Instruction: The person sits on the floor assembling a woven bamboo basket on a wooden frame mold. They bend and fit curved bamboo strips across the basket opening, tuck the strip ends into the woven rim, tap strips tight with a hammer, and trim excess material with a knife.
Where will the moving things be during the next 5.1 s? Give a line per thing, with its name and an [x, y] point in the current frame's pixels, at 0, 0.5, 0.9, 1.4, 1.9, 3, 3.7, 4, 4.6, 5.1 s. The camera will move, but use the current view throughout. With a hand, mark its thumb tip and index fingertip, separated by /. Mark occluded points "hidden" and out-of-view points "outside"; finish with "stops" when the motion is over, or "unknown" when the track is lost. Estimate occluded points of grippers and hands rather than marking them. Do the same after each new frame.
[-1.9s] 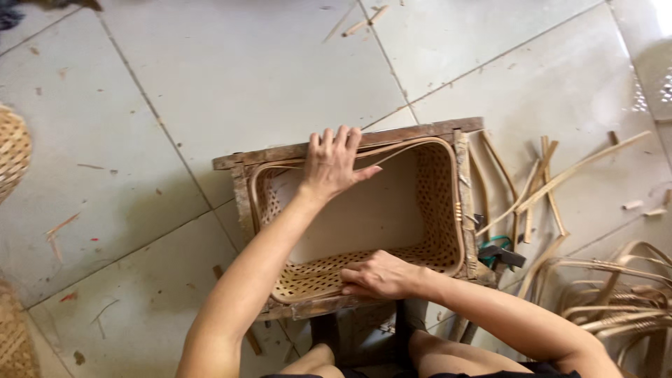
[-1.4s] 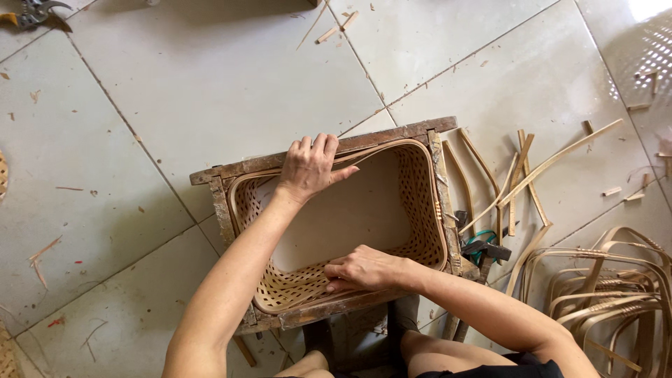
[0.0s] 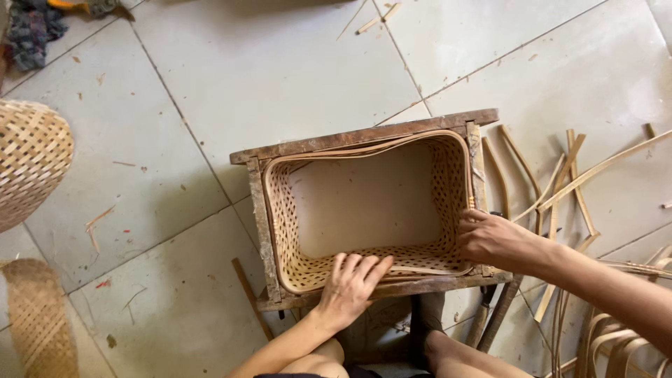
wooden frame mold with woven basket: [368, 212] [323, 156] [327, 152] [336, 205] [359, 224] [337, 240] stops
long thin bamboo strip: [544, 193] [544, 193] [544, 193] [544, 193] [532, 172] [409, 217] [410, 205] [397, 189] [376, 201] [385, 193]
left hand: [367, 281]/[388, 254] [293, 235]/[330, 207] [384, 247]/[390, 241] [371, 303]/[377, 299] [450, 286]/[438, 254] [462, 253]/[463, 238] [460, 255]/[461, 243] [456, 255]/[455, 233] [424, 233]/[428, 230] [423, 215]/[422, 212]
right hand: [474, 254]/[462, 249] [519, 230]/[508, 216] [538, 222]/[530, 206] [530, 231]/[535, 234] [549, 205]/[557, 200] [353, 161]/[360, 144] [361, 150]/[371, 137] [355, 143]/[368, 139] [317, 159]/[322, 152] [338, 178]/[323, 145]

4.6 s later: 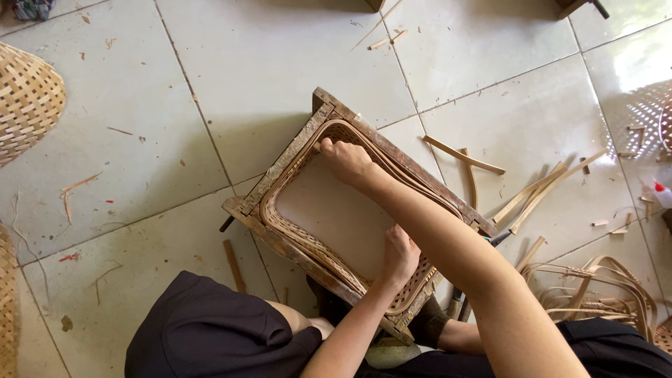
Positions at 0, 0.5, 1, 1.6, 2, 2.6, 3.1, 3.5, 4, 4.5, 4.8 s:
wooden frame mold with woven basket: [352, 217] [352, 217] [363, 224] [357, 222] [357, 222] [357, 222] [357, 222] [357, 222] [357, 222] [358, 205] [363, 156]
long bamboo strip: [551, 184] [551, 184] [558, 191] [656, 199] [444, 230] [386, 236] [355, 226] [344, 222] [353, 216] [402, 177] [402, 177]
left hand: [413, 227]/[416, 226] [410, 215]/[409, 213] [409, 299]/[403, 280] [408, 287]/[403, 268] [436, 292]/[438, 261] [413, 279]/[411, 263] [400, 264]/[394, 244] [394, 256]/[388, 241] [386, 231]/[375, 220] [30, 354]/[51, 312] [277, 224]/[274, 204]
right hand: [325, 153]/[330, 149] [346, 171]/[336, 140] [519, 214]/[528, 212] outside [432, 157]/[417, 169] [345, 186]/[353, 183] [296, 183]/[311, 179] [286, 183]/[304, 185] [346, 219]/[349, 200] [387, 305]/[386, 283] [415, 249]/[415, 236]

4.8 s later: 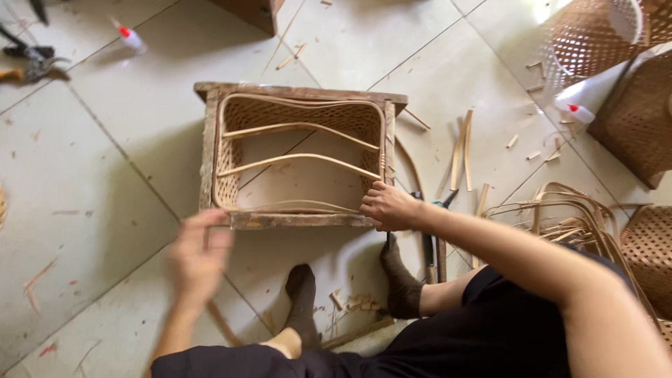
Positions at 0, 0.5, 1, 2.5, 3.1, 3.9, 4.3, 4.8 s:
wooden frame mold with woven basket: [299, 155] [295, 166] [300, 198] [311, 184] stops
short curved bamboo strip: [412, 166] [412, 166] [410, 161] [368, 182] [368, 183] [367, 184] [383, 189] [460, 183]
left hand: [224, 233]/[215, 216] [303, 242]/[310, 205] [344, 263]/[337, 231] [319, 141]/[315, 128] [317, 136]/[313, 130] [307, 140]/[303, 134] [305, 145]/[300, 136] [234, 161]/[236, 157]
right hand: [374, 223]/[370, 212] [375, 219]/[376, 217] [396, 147]/[402, 134] [348, 132]/[350, 137] [348, 142]/[347, 140] [345, 140]/[346, 142] [353, 153]/[353, 157] [444, 172]/[452, 163]

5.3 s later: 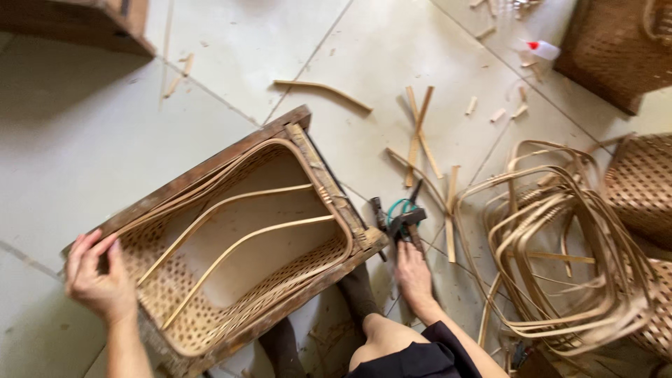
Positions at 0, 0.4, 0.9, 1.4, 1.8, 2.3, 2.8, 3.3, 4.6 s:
wooden frame mold with woven basket: [231, 247] [236, 232] [228, 228] [223, 232] stops
short curved bamboo strip: [428, 181] [428, 181] [428, 181] [428, 181] [428, 181] [428, 181] [428, 181] hidden [281, 205]
knife with wooden handle: [404, 257] [408, 278] [247, 161] [196, 129] [165, 117] [247, 61] [290, 69] [350, 140] [353, 146]
left hand: [114, 247]/[113, 240] [114, 228]/[53, 230] [122, 218]/[85, 214] [122, 218]/[89, 215] [124, 219]/[92, 216] [178, 192]/[168, 183] [213, 182]/[204, 175] [218, 177]/[211, 173] [312, 291]/[299, 271]
right hand: [396, 263]/[401, 237] [403, 271]/[405, 251] [246, 181]/[228, 171] [192, 161]/[186, 158] [163, 169]/[172, 162] [235, 115]/[245, 105] [269, 120]/[281, 112] [333, 103]/[335, 105] [274, 140]/[274, 146]

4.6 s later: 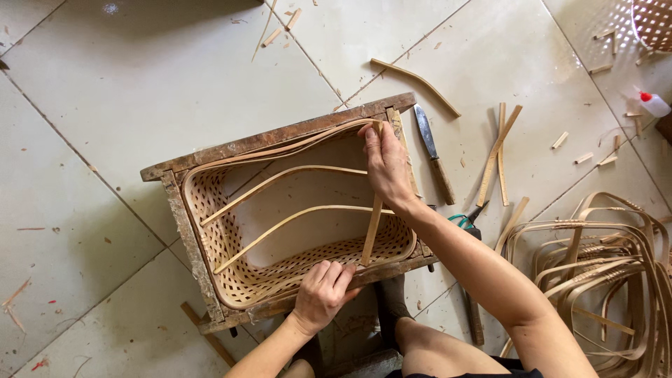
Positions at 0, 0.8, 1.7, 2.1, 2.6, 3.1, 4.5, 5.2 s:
short curved bamboo strip: [377, 202] [372, 201] [363, 188] stops
short curved bamboo strip: [420, 80] [420, 80] [420, 80] [435, 77] [378, 183] [331, 209] [337, 205] [333, 201]
left hand: [357, 288]/[350, 266] [314, 144]/[314, 132] [319, 200]/[317, 189] [335, 296]/[320, 266] [342, 290]/[317, 267] [340, 289]/[317, 277] [290, 140]/[287, 136] [281, 226]/[280, 215]
right hand: [370, 130]/[364, 135] [347, 143]/[353, 145] [425, 97]/[418, 93] [467, 94]/[474, 95] [404, 87]/[387, 90] [323, 135]/[321, 140] [317, 157]/[321, 150] [450, 92]/[454, 79]

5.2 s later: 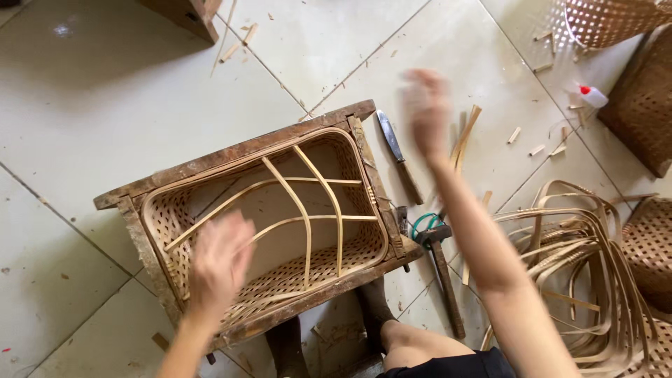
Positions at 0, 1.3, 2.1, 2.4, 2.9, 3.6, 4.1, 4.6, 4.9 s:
short bent bamboo strip: [460, 145] [283, 219] [287, 219] [290, 220] [275, 212] stops
short bent bamboo strip: [463, 155] [463, 155] [463, 155] [463, 155] [463, 155] [401, 102] [241, 227] [265, 224] [251, 233]
left hand: [253, 238]/[251, 228] [295, 305]/[274, 285] [242, 179]/[231, 165] [238, 161]/[234, 160] [208, 176]/[210, 173] [208, 170]/[204, 168] [213, 167]/[206, 164] [212, 167]/[205, 166] [209, 171]/[204, 167]
right hand: [408, 95]/[410, 83] [266, 151]/[265, 156] [267, 175]/[270, 172] [271, 179]/[271, 175] [369, 114]/[361, 107] [404, 39]/[398, 35] [233, 168]/[232, 173] [244, 186]/[250, 183] [236, 196]/[238, 182]

